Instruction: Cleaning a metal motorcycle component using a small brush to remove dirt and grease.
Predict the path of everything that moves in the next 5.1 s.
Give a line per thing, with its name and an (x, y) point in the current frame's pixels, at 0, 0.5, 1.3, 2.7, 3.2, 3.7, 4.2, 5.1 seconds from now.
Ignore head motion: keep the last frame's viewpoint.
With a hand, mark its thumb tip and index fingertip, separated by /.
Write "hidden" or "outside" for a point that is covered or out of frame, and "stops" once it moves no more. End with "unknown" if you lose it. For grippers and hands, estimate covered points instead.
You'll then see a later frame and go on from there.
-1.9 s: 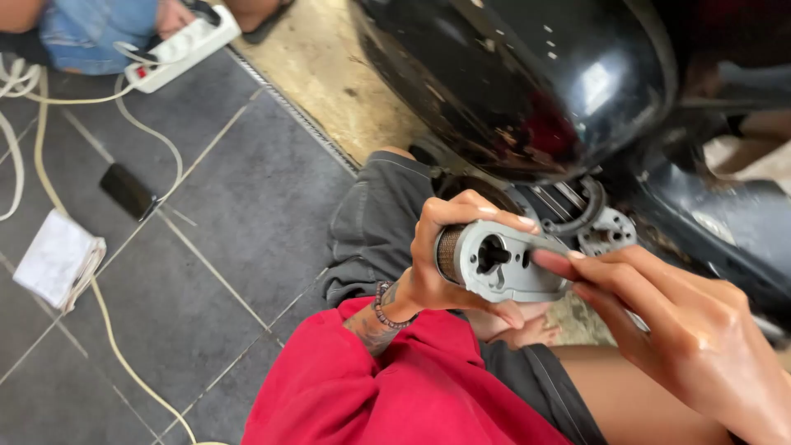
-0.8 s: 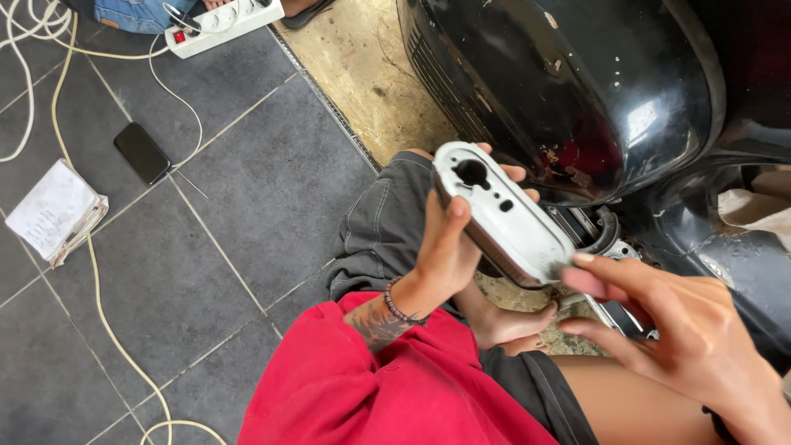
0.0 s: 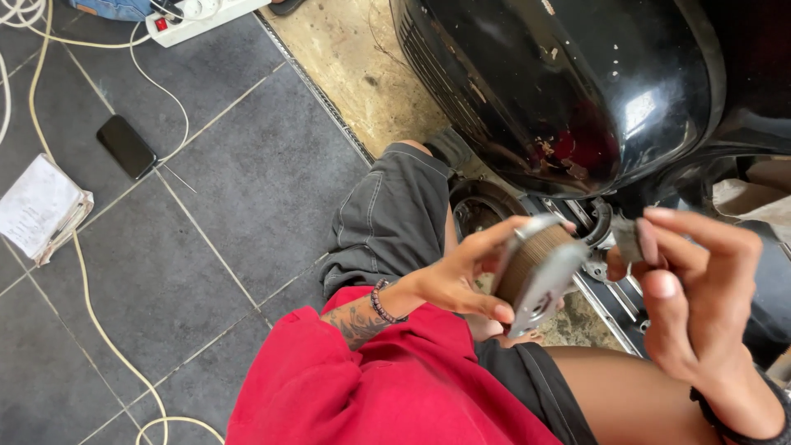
oval metal air filter: (535, 276) (506, 274) (525, 255) (512, 243) (506, 242) (502, 238) (497, 232) (509, 235)
pink toothbrush: (645, 245) (550, 302) (620, 238) (566, 286) (614, 259) (576, 281) (568, 279) (606, 266)
left hand: (509, 324)/(563, 228) (474, 277)/(540, 201) (507, 261)/(547, 199) (478, 268)/(536, 196) (468, 262)/(524, 198) (470, 258)/(517, 196) (472, 251)/(507, 180) (492, 273)/(528, 195)
right hand: (656, 271)/(671, 216) (570, 318)/(564, 299) (589, 277)/(564, 267) (587, 289)/(604, 293) (659, 262)/(654, 261) (597, 289)/(607, 287) (591, 287)/(598, 286) (633, 272)/(621, 270)

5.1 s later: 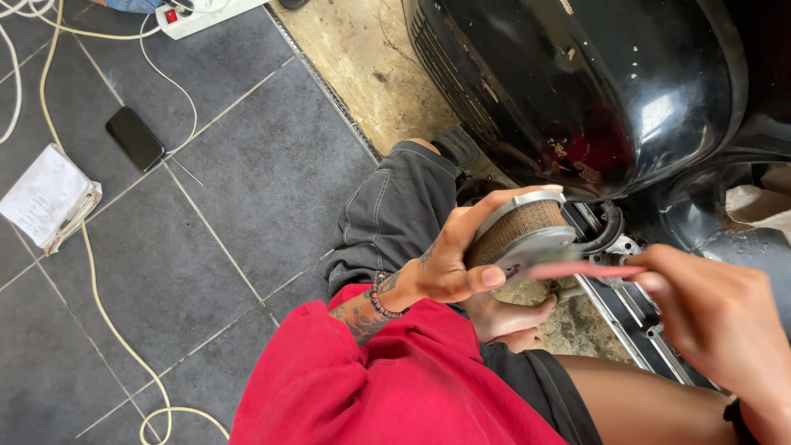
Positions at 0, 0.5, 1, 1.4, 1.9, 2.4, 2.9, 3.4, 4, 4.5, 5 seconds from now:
oval metal air filter: (522, 237) (531, 248) (499, 249) (494, 251) (527, 273) (525, 268) (532, 284) (529, 288) (536, 293) (543, 299) (521, 298)
pink toothbrush: (618, 271) (610, 261) (587, 291) (595, 294) (609, 272) (606, 275) (589, 305) (594, 292) (591, 317) (619, 303) (585, 278)
left hand: (503, 276)/(542, 197) (519, 286)/(538, 178) (491, 299)/(493, 209) (484, 303)/(488, 214) (527, 319)/(535, 242) (522, 311)/(519, 230) (530, 329)/(535, 251) (540, 332)/(538, 258) (523, 325)/(549, 269) (525, 351)/(552, 245) (507, 288)/(546, 230)
right hand: (646, 278)/(633, 275) (634, 281)/(615, 268) (598, 296)/(610, 319) (609, 296)/(618, 329) (603, 282)/(601, 275) (630, 294)/(610, 275) (573, 322)/(580, 303) (597, 299)/(603, 287) (579, 335)/(584, 314) (622, 310)/(632, 283) (602, 287)/(603, 259)

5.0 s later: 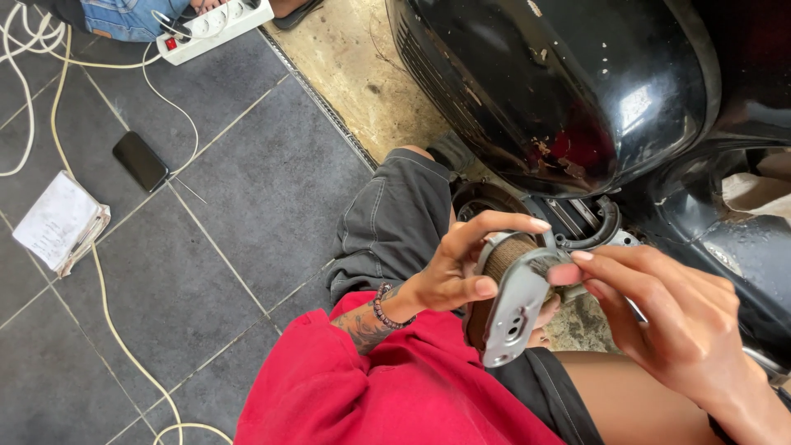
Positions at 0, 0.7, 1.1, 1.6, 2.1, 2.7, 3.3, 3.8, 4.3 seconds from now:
oval metal air filter: (510, 297) (515, 304) (512, 304) (508, 299) (504, 280) (494, 245) (508, 259) (519, 264) (516, 268)
pink toothbrush: (575, 274) (630, 268) (650, 258) (628, 281) (620, 259) (525, 261) (546, 255) (554, 272) (557, 274)
left hand: (495, 288)/(533, 229) (503, 291)/(551, 245) (511, 292)/(560, 245) (496, 280)/(547, 236) (484, 279)/(524, 219) (498, 295)/(491, 207) (519, 309)/(519, 229) (523, 308)/(530, 232) (519, 310)/(528, 233)
right hand: (592, 283)/(589, 255) (604, 295)/(584, 275) (630, 299)/(597, 267) (582, 327)/(560, 290) (593, 259)/(572, 245) (567, 297)/(537, 250) (575, 289)/(558, 247) (567, 296)/(566, 256) (573, 303)/(561, 258)

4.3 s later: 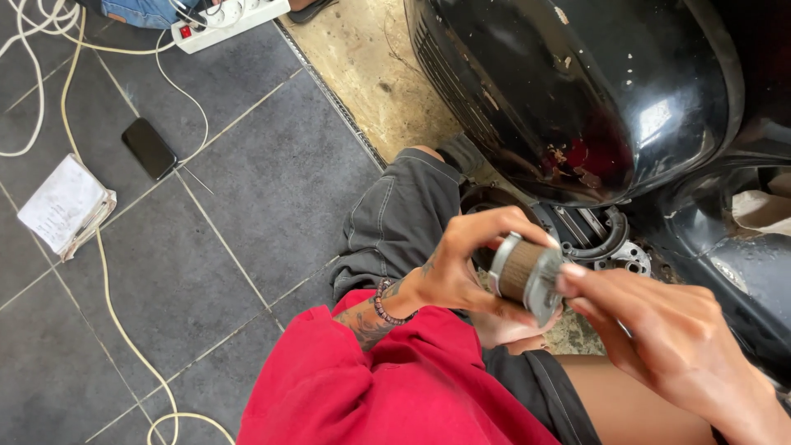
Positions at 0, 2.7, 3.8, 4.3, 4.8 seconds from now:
oval metal air filter: (528, 277) (504, 263) (516, 296) (513, 290) (510, 265)
left hand: (529, 319)/(543, 243) (515, 310)/(515, 223) (516, 346)/(526, 256) (514, 338)/(525, 255) (514, 317)/(516, 231)

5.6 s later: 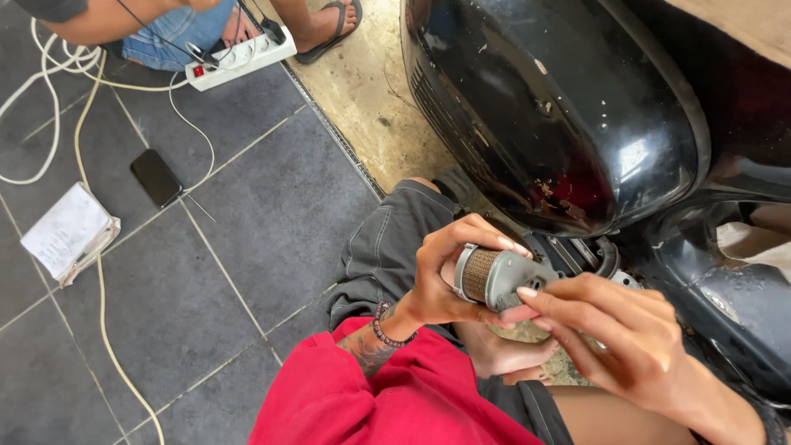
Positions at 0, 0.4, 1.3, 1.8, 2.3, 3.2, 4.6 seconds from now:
oval metal air filter: (498, 279) (500, 285) (529, 309) (527, 308) (516, 308) (513, 298) (512, 290)
pink toothbrush: (531, 311) (538, 303) (650, 268) (629, 301) (651, 271) (599, 315) (536, 323)
left hand: (508, 328)/(503, 250) (505, 330)/(505, 246) (519, 355)/(547, 271) (515, 349)/(546, 264) (507, 354)/(537, 266) (504, 345)/(500, 257) (514, 332)/(513, 264)
right hand: (546, 319)/(531, 292) (543, 306)/(533, 287) (551, 338)/(584, 311) (520, 351)/(556, 346) (548, 320)/(588, 324) (564, 327)/(564, 309) (548, 330)/(543, 313)

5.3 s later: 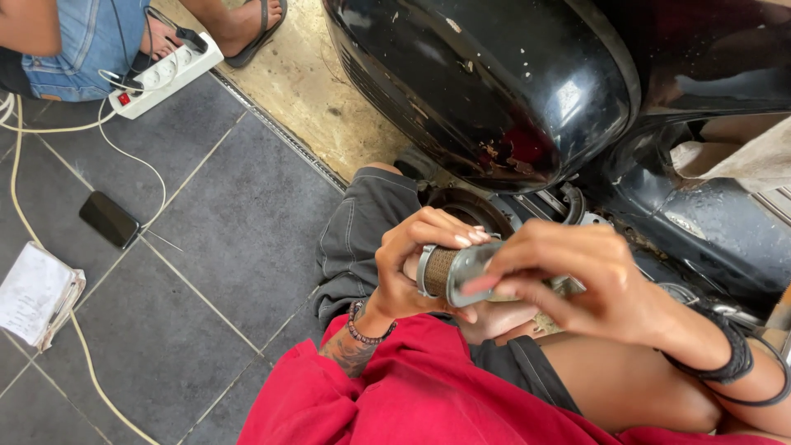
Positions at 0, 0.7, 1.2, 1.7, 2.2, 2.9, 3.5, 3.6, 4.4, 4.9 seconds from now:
oval metal air filter: (459, 274) (455, 275) (458, 274) (447, 263) (450, 251) (456, 264) (450, 250) (457, 258) (454, 270) (452, 253)
pink toothbrush: (492, 281) (487, 293) (494, 299) (500, 243) (490, 235) (587, 207) (548, 236) (571, 214) (556, 239) (484, 247)
left hand: (472, 313)/(460, 247) (468, 317)/(459, 250) (473, 317)/(467, 246) (415, 269)/(445, 178) (424, 248)/(458, 184) (449, 261)/(480, 195) (432, 232)/(463, 190) (439, 237)/(471, 193) (423, 221)/(472, 189) (416, 196)/(479, 173)
right hand: (499, 299)/(483, 290) (502, 291)/(494, 286) (507, 302)/(498, 288) (511, 257)/(493, 227) (510, 252)/(491, 221) (538, 248)/(495, 239) (484, 281)/(447, 279) (499, 255)/(463, 254) (507, 275)/(471, 254) (513, 277)/(475, 249)

